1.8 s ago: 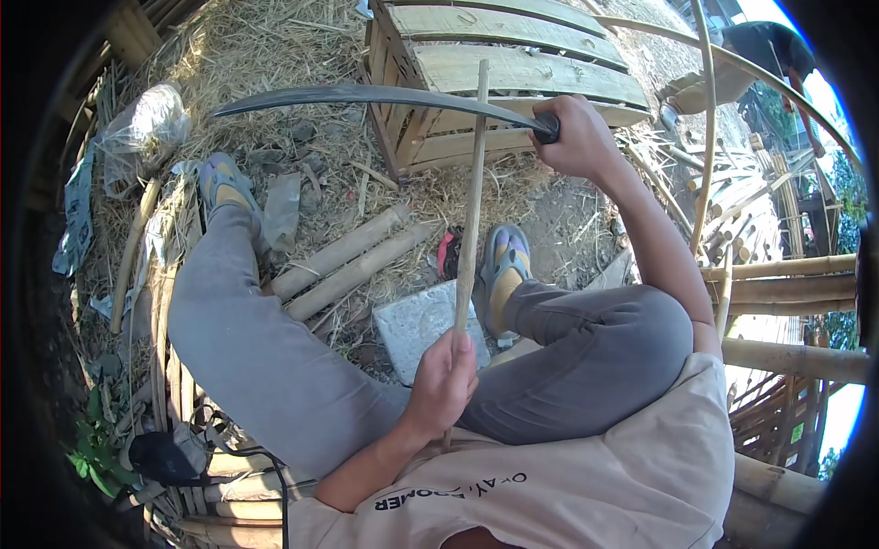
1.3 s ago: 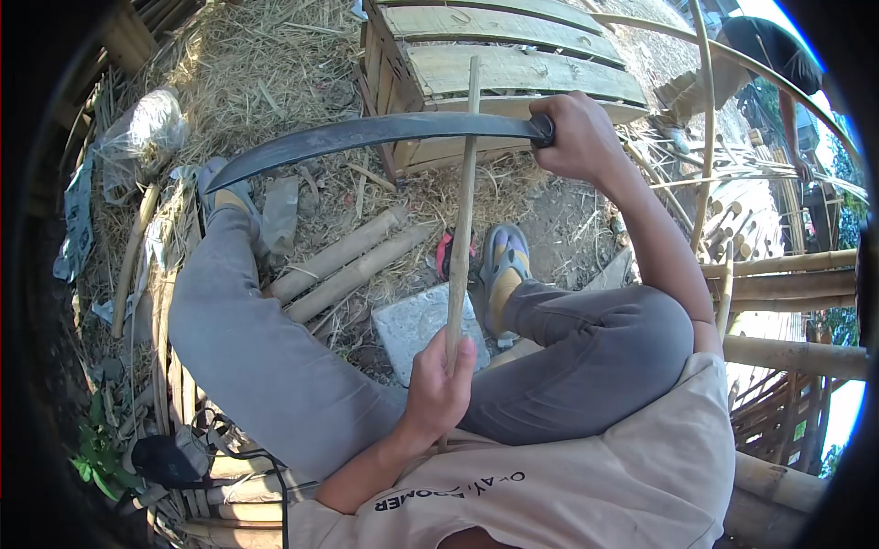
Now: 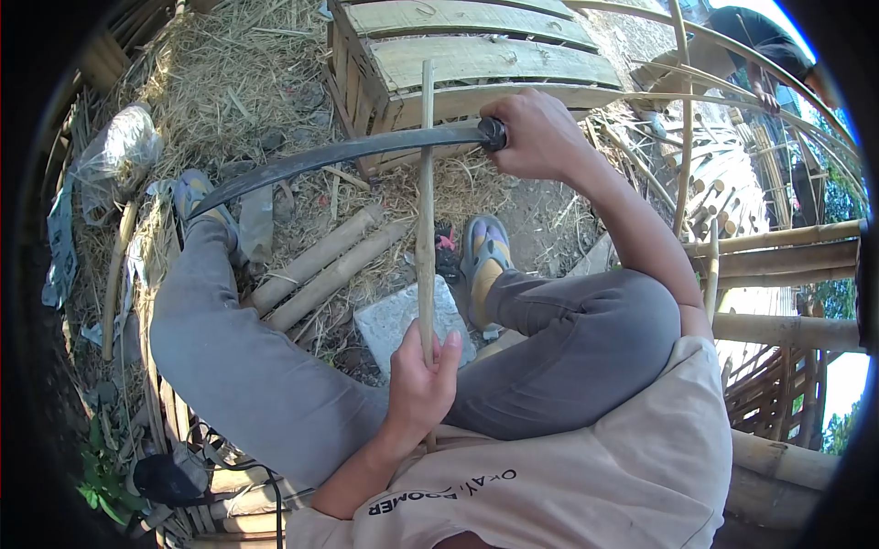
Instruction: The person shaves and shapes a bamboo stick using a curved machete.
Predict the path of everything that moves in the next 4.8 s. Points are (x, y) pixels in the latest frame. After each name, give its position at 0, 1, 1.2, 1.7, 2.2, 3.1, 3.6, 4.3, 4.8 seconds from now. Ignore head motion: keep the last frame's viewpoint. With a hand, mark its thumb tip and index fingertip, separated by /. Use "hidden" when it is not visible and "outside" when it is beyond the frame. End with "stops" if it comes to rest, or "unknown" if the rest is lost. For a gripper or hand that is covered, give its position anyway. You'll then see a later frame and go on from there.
curved machete: (349, 150) (370, 93) (352, 96) (370, 88) (381, 114) (365, 187) (394, 98) (362, 164) (407, 110)
thin bamboo stick: (426, 253) (426, 237) (405, 219) (439, 243) (429, 262) (424, 266) stops
left hand: (458, 332)/(439, 354) (454, 329)/(433, 344) (437, 316)/(421, 334) (449, 330)/(441, 345) (443, 317)/(439, 336) (447, 316)/(435, 336) (443, 314)/(436, 335) (416, 307)/(431, 340) (419, 308)/(432, 338)
right hand: (503, 146)/(501, 138) (526, 123)/(521, 109) (519, 128)/(512, 114) (524, 124)/(523, 118) (515, 142)/(513, 134) (496, 180)/(489, 168) (504, 150)/(510, 145) (495, 170)/(489, 155) (518, 148)/(513, 137)

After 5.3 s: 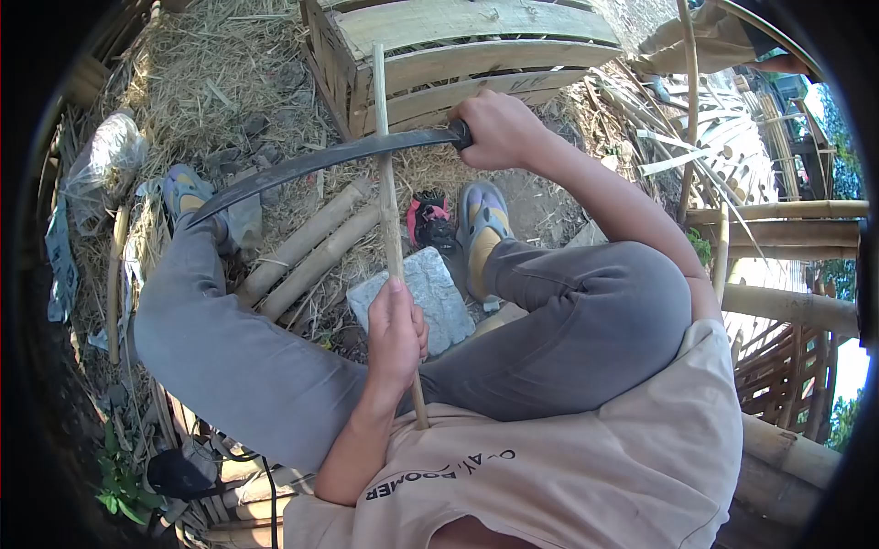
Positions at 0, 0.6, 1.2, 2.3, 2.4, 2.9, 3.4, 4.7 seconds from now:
curved machete: (332, 155) (367, 66) (305, 155) (308, 149) (310, 151) (314, 162) (313, 172) (342, 88)
left hand: (391, 276)/(408, 310) (399, 282)/(410, 308) (403, 290)/(410, 306) (385, 286)/(411, 299) (385, 284)/(412, 295) (413, 292)/(404, 296) (408, 296)/(398, 300) (383, 289)/(384, 302)
right hand: (474, 144)/(467, 132) (483, 111)/(485, 105) (451, 137)/(448, 124) (430, 163)/(458, 149) (434, 162)/(460, 148) (445, 157)/(463, 149) (458, 154)/(451, 135) (470, 109)/(471, 99)

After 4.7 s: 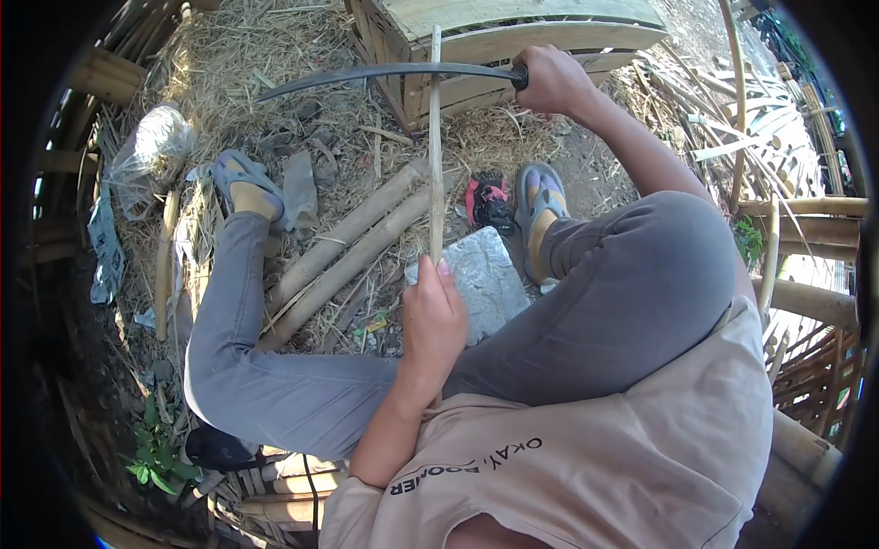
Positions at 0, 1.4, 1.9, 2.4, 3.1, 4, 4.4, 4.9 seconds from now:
curved machete: (396, 69) (402, 50) (392, 74) (435, 31) outside (368, 152) (386, 90) (367, 93)
thin bamboo stick: (437, 215) (442, 203) (443, 200) (467, 194) (469, 195) (454, 192) (456, 197) (451, 199)
left hand: (445, 262)/(445, 276) (449, 257)/(443, 265) (451, 256)/(447, 267) (469, 279)/(463, 296) (472, 239)/(485, 273) (471, 245)/(468, 259) (471, 250)/(468, 264) (470, 252)/(464, 267)
right hand: (525, 88)/(526, 79) (518, 90)/(521, 80) (520, 111)/(522, 100) (572, 88)/(574, 79) (589, 43)/(620, 58) (514, 153)/(514, 133) (522, 117)/(524, 106) (510, 120)/(504, 109)

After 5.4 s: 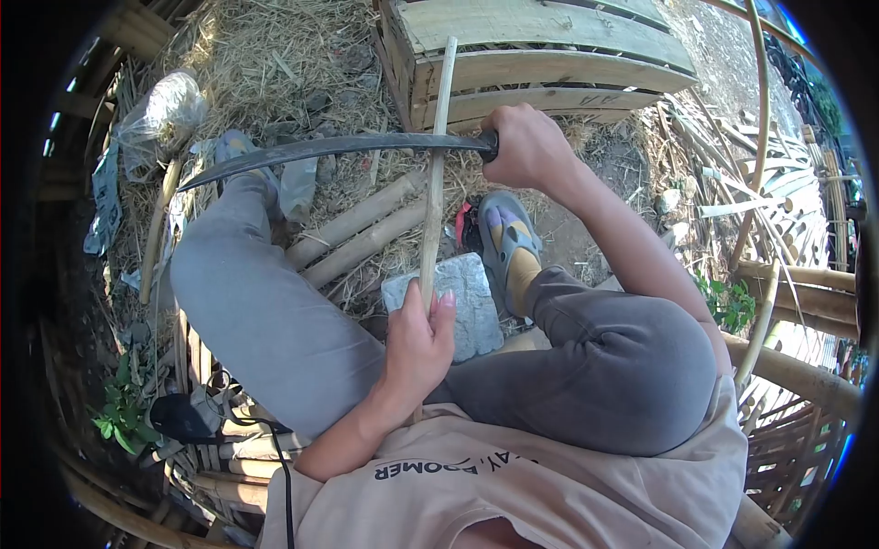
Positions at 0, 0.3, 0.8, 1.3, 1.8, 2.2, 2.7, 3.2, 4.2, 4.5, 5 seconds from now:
curved machete: (341, 144) (413, 66) (345, 168) (361, 151) (363, 127) (343, 215) (422, 74) (328, 223) (353, 209) (359, 173) (375, 110)
right hand: (501, 155)/(500, 140) (529, 135)/(531, 128) (499, 191)/(491, 178) (506, 167)/(503, 149) (505, 177)/(504, 172) (489, 201)/(488, 182) (536, 144)/(536, 135) (483, 213)/(479, 195) (498, 198)/(502, 176) (501, 168)/(502, 154) (510, 171)/(513, 167)

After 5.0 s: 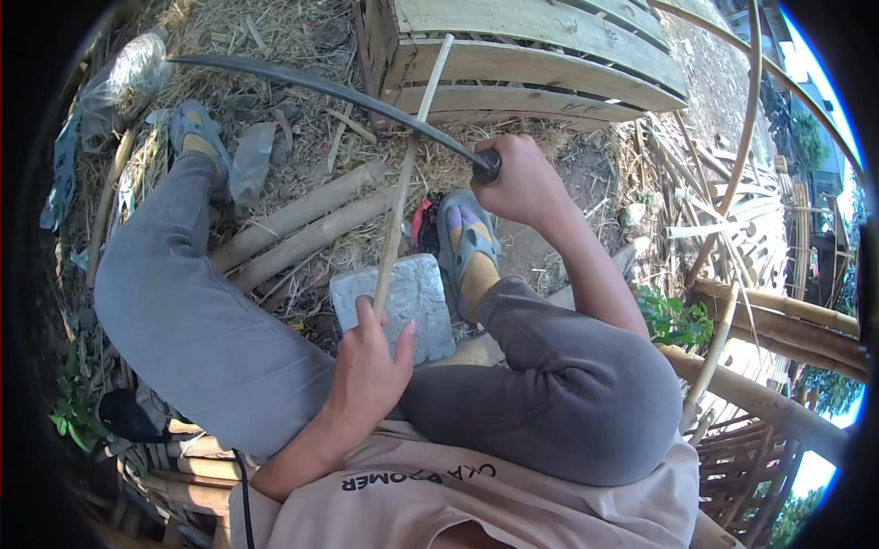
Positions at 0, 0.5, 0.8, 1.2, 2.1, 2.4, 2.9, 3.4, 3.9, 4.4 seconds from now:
curved machete: (343, 92) (294, 227) (300, 232) (332, 192) (356, 69) (359, 72) (383, 38) (308, 136) (312, 93) (305, 102)
thin bamboo stick: (394, 229) (392, 234) (388, 236) (387, 238) (393, 233) (392, 234) (394, 238) (411, 242) (399, 233) (395, 233)
left hand: (408, 326)/(378, 314) (404, 322)/(377, 316) (400, 318)/(379, 317) (400, 319)/(379, 317) (407, 324)/(379, 317) (405, 326)/(379, 316) (405, 329)/(378, 319) (403, 324)/(391, 327) (388, 316)/(385, 329) (382, 310)/(384, 322)
right hand: (486, 177)/(489, 172) (455, 222)/(460, 204) (451, 215)/(455, 194) (480, 187)/(485, 171) (496, 140)/(499, 120) (501, 138)/(502, 119) (502, 127)/(505, 110) (476, 163)/(471, 145) (470, 149)/(466, 134) (468, 146)/(467, 124)

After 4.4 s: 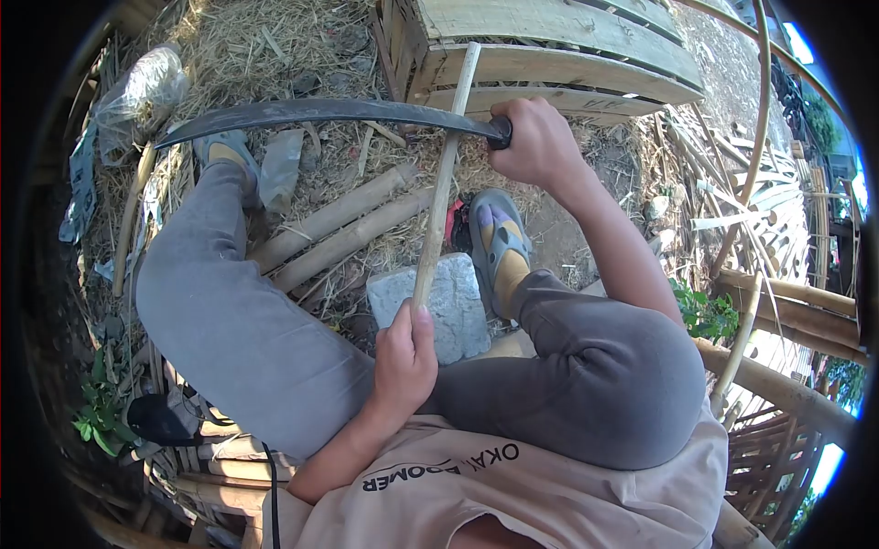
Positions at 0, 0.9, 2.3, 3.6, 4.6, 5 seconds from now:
curved machete: (338, 108) (379, 86) (493, 26) (453, 80) (413, 69) (403, 75)
thin bamboo stick: (435, 233) (434, 239) (480, 251) (481, 238) (437, 243) (437, 235)
left hand: (426, 307)/(427, 320) (425, 309)/(428, 322) (457, 349)/(449, 359) (455, 337)/(452, 354) (431, 304)/(428, 322) (433, 309)/(426, 317)
right hand: (500, 147)/(497, 125) (525, 128)/(527, 117) (617, 111)/(620, 93) (602, 139)/(603, 115) (539, 136)/(550, 129) (541, 129)/(544, 113)

